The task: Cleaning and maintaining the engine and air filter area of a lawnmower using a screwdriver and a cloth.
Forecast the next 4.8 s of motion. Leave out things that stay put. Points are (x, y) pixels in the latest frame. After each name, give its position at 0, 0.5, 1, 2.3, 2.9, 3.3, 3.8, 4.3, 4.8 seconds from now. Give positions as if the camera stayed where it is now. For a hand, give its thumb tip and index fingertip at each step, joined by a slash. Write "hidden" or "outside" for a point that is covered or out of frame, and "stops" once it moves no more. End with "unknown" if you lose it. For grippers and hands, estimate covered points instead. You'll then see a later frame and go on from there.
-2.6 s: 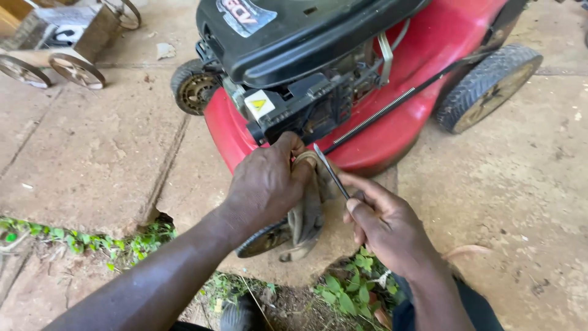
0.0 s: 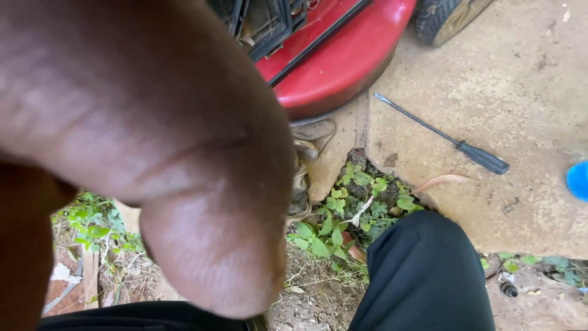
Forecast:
long flathead screwdriver with dark handle: (443, 134) (443, 134) (443, 134) (455, 138) (445, 170) (341, 150) (330, 147) (310, 156) (308, 148)
dirty brown cloth: (305, 165) (305, 165) (305, 165) (272, 140) (277, 134) (274, 121) (270, 136) (276, 117) (268, 107)

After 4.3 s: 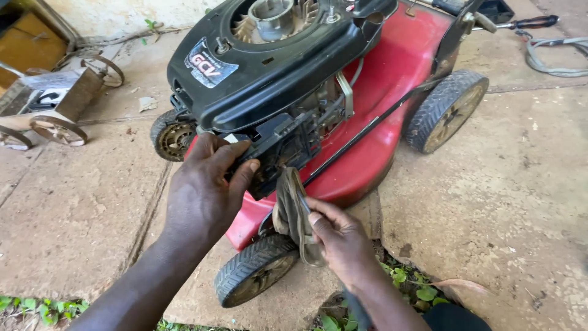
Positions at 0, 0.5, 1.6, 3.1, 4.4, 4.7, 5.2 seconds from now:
long flathead screwdriver with dark handle: (333, 260) (331, 257) (318, 268) (309, 270) (340, 251) (336, 248) (359, 239)
dirty brown cloth: (296, 216) (290, 209) (278, 216) (283, 212) (302, 212) stops
left hand: (251, 167)/(244, 146) (250, 170)/(245, 152) stops
right hand: (317, 216)/(310, 195) (313, 225)/(304, 199) (297, 230)/(283, 211) (284, 240)/(274, 209) (319, 211)/(314, 180) (316, 211)/(311, 181) (322, 211)/(312, 187)

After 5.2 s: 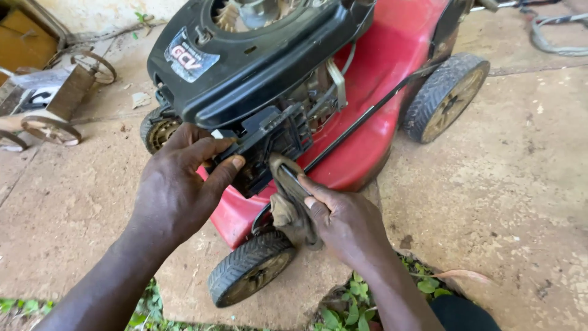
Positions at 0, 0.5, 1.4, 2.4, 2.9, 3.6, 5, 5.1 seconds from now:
long flathead screwdriver with dark handle: (354, 230) (357, 221) (385, 194) (371, 210) (341, 225) (328, 246) (277, 239) (318, 289)
dirty brown cloth: (292, 202) (295, 185) (295, 179) (300, 181) (292, 177) (291, 172) (264, 206) (270, 205)
left hand: (233, 165)/(229, 149) (233, 165)/(228, 150) (237, 165)/(233, 146) (236, 161)/(231, 143) (239, 162)/(233, 146) (300, 204)/(291, 182) (258, 147)/(272, 158) (254, 145)/(264, 151)
right hand: (313, 203)/(303, 178) (322, 183)/(311, 154) (334, 165)/(329, 148) (333, 172)/(319, 153) (323, 173)/(307, 151) (306, 201)/(296, 178) (269, 241)/(277, 223) (277, 258)/(278, 250)

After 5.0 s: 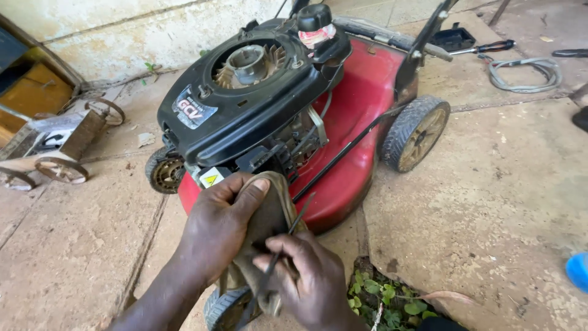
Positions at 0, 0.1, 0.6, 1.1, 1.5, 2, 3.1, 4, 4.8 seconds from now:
long flathead screwdriver with dark handle: (274, 262) (307, 304) (343, 286) (349, 243) (356, 228) (368, 214) (367, 187) (330, 249) (301, 279)
dirty brown cloth: (264, 234) (268, 234) (292, 245) (292, 214) (294, 210) (297, 213) (304, 223) (286, 206) (277, 213)
left hand: (259, 184)/(270, 193) (256, 183)/(264, 187) (286, 259)/(288, 240) (249, 194)/(245, 181) (255, 190)/(255, 178) (252, 190)/(253, 179) (249, 188)/(247, 178) stops
right hand: (266, 264)/(274, 248) (272, 276)/(273, 271) (305, 246)/(311, 237) (306, 204)/(305, 194) (302, 192)/(297, 188) (310, 191)/(304, 184) (334, 191)/(325, 196) (300, 196)/(295, 181) (274, 231)/(271, 220)

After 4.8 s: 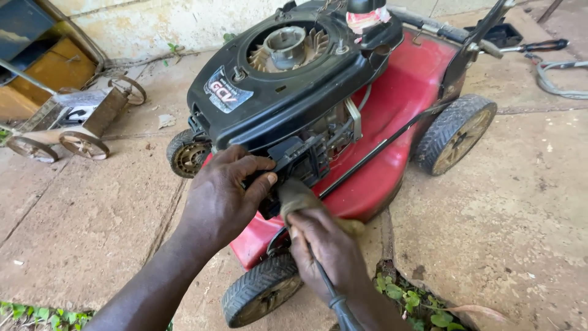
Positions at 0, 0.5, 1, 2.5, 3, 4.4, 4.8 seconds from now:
long flathead screwdriver with dark handle: (324, 276) (325, 271) (311, 277) (368, 249) (328, 279) (342, 267) (329, 281)
dirty brown cloth: (301, 204) (299, 203) (301, 206) (294, 212) (300, 208) (289, 213) (291, 210)
right hand: (296, 222)/(294, 211) (298, 227)/(296, 211) (291, 224)/(290, 208) (324, 213)/(308, 204) (291, 229)/(293, 213) (292, 225)/(286, 209) (288, 233)/(286, 218)

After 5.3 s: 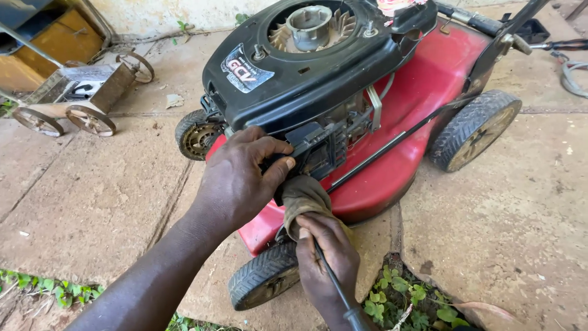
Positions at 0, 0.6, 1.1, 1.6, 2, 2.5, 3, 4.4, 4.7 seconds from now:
long flathead screwdriver with dark handle: (336, 285) (444, 230) (367, 263) (377, 242) (358, 262) (401, 227) (383, 240) (399, 235) (410, 231)
dirty brown cloth: (306, 204) (340, 234) (304, 231) (300, 230) (296, 231) (312, 229) (302, 227) (322, 223) (321, 218)
right hand: (302, 234)/(303, 216) (379, 216)/(362, 206) (306, 224)/(304, 209) (307, 217)/(298, 208) (303, 218)/(296, 206) (325, 211)/(315, 199) (317, 212)/(307, 201) (333, 199)/(328, 186) (338, 194)/(331, 180)

